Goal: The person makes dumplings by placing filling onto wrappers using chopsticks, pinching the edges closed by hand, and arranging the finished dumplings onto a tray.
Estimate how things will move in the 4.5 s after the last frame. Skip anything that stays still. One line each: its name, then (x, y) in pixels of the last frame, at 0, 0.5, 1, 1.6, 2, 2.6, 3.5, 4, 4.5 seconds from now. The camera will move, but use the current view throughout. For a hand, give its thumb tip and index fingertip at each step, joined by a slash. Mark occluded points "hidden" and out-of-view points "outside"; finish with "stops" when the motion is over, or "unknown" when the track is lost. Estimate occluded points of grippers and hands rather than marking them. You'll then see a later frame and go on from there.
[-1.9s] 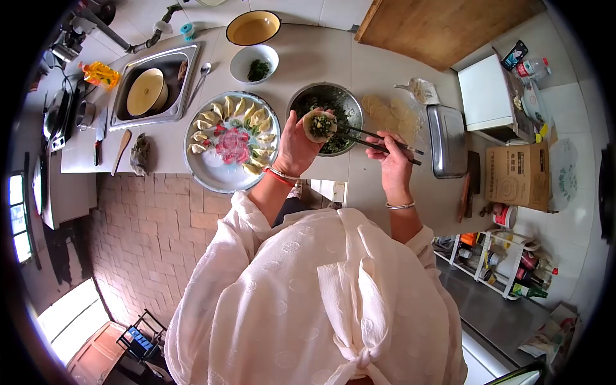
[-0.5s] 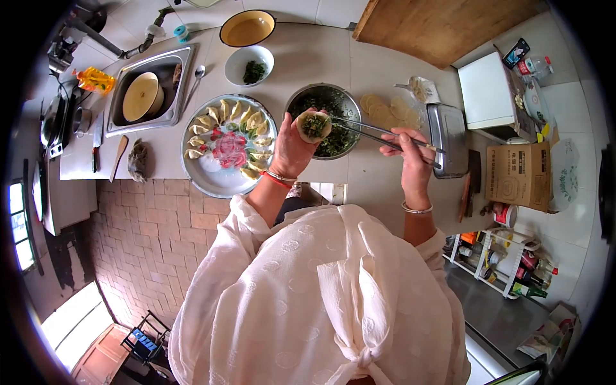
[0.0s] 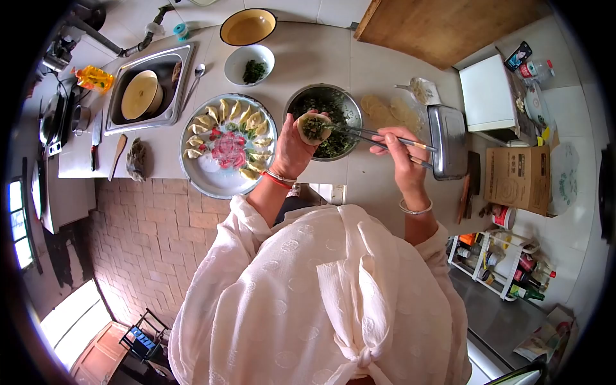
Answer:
dumpling wrapper with green filling: (314, 128) (306, 122) (323, 123) (324, 126) (324, 126) (331, 128) (329, 132) (389, 145) (427, 188)
pair of dark chopsticks: (383, 141) (383, 138) (390, 153) (397, 160) (395, 148) (391, 142) (382, 145) stops
left hand: (289, 113)/(317, 110) (278, 109)/(307, 105) (294, 108)/(325, 105) (296, 111)/(326, 108) (296, 110)/(327, 109) (303, 109)/(334, 108) (302, 116)/(333, 118) (364, 121)/(395, 127) (418, 160)/(442, 173)
right hand: (390, 134)/(380, 131) (392, 134)/(385, 130) (398, 152)/(389, 146) (403, 153)/(393, 149) (411, 147)/(400, 142) (406, 138)/(395, 134) (376, 135)/(371, 137) (387, 176)/(389, 175) (423, 204)/(428, 202)

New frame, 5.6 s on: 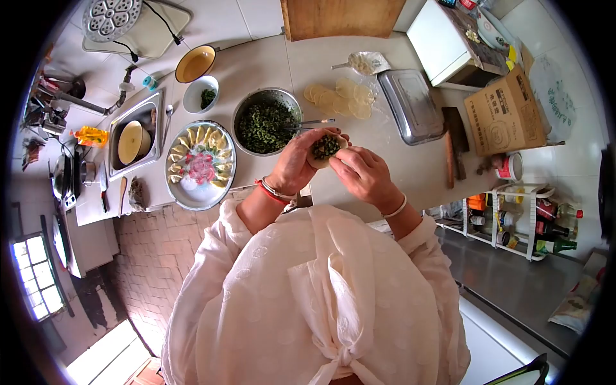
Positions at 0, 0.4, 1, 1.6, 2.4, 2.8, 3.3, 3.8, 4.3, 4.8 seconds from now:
dumpling wrapper with green filling: (326, 149) (320, 151) (319, 154) (327, 141) (349, 127) (340, 137) (340, 144) (334, 148) stops
left hand: (319, 129)/(338, 131) (318, 131)/(335, 136) (329, 160)/(336, 148) (315, 128)/(330, 134) (329, 117)/(353, 113) (327, 130)/(342, 122) (330, 140)/(334, 131) (332, 149)/(334, 134) (329, 141)/(330, 135) (330, 143)/(330, 139)
right hand: (338, 166)/(336, 159) (331, 163)/(333, 157) (329, 151)/(332, 150) (347, 138)/(349, 140) (356, 139)/(356, 127) (354, 144)/(356, 137) (353, 154)/(361, 138) (349, 157)/(350, 149) (352, 156)/(356, 138) (348, 149)/(349, 144)

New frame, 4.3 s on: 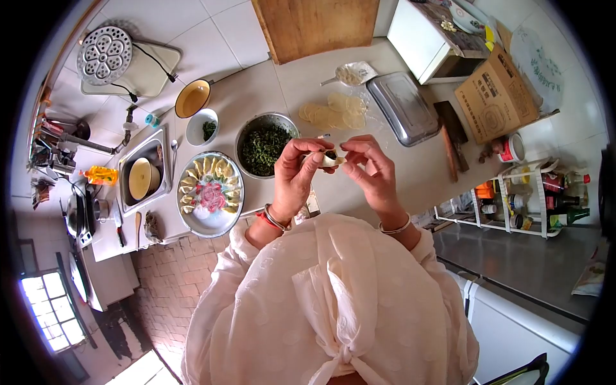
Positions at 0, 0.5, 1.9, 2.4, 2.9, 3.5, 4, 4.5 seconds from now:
left hand: (319, 155)/(320, 150) (321, 157)/(321, 153) (307, 152)/(323, 140) (327, 153)/(337, 134) (309, 151)/(328, 135) (326, 148)/(340, 139) (334, 165)/(354, 158) (306, 163)/(321, 156)
right hand: (343, 165)/(344, 148) (339, 160)/(338, 155) (346, 143)/(342, 146) (347, 141)/(340, 145) (333, 148)/(330, 149) (336, 147)/(340, 137) (342, 163)/(330, 152) (313, 162)/(303, 155)

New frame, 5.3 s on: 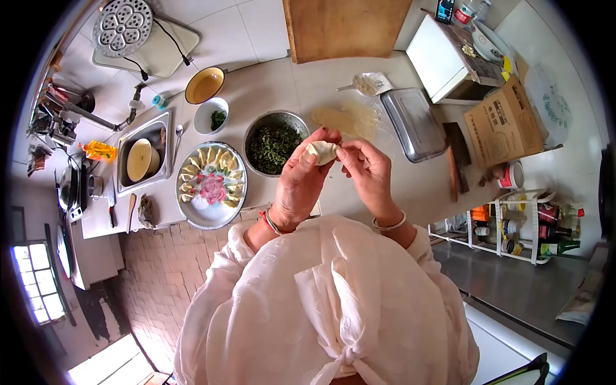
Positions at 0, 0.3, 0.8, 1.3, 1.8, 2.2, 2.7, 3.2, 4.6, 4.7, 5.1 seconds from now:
dumpling wrapper with green filling: (321, 152) (331, 159) (335, 167) (337, 171) (333, 176) (330, 172) (312, 177) (313, 171) (260, 185) (248, 192) (236, 209)
left hand: (310, 153)/(323, 129) (333, 164)/(322, 125) (341, 173)/(331, 129) (342, 180)/(338, 141) (341, 183)/(334, 144) (337, 179)/(326, 143) (327, 185)/(314, 146) (324, 180)/(315, 145) (273, 193)/(264, 170) (257, 197)/(247, 177) (244, 213)/(239, 199)
right hand: (339, 150)/(340, 152) (351, 155)/(354, 160) (351, 165)/(346, 144) (351, 165)/(343, 158) (342, 168)/(332, 162) (335, 174)/(330, 153) (317, 174)/(313, 172) (313, 163)/(309, 161) (253, 180)/(257, 178) (247, 187)/(249, 185) (238, 204)/(238, 201)

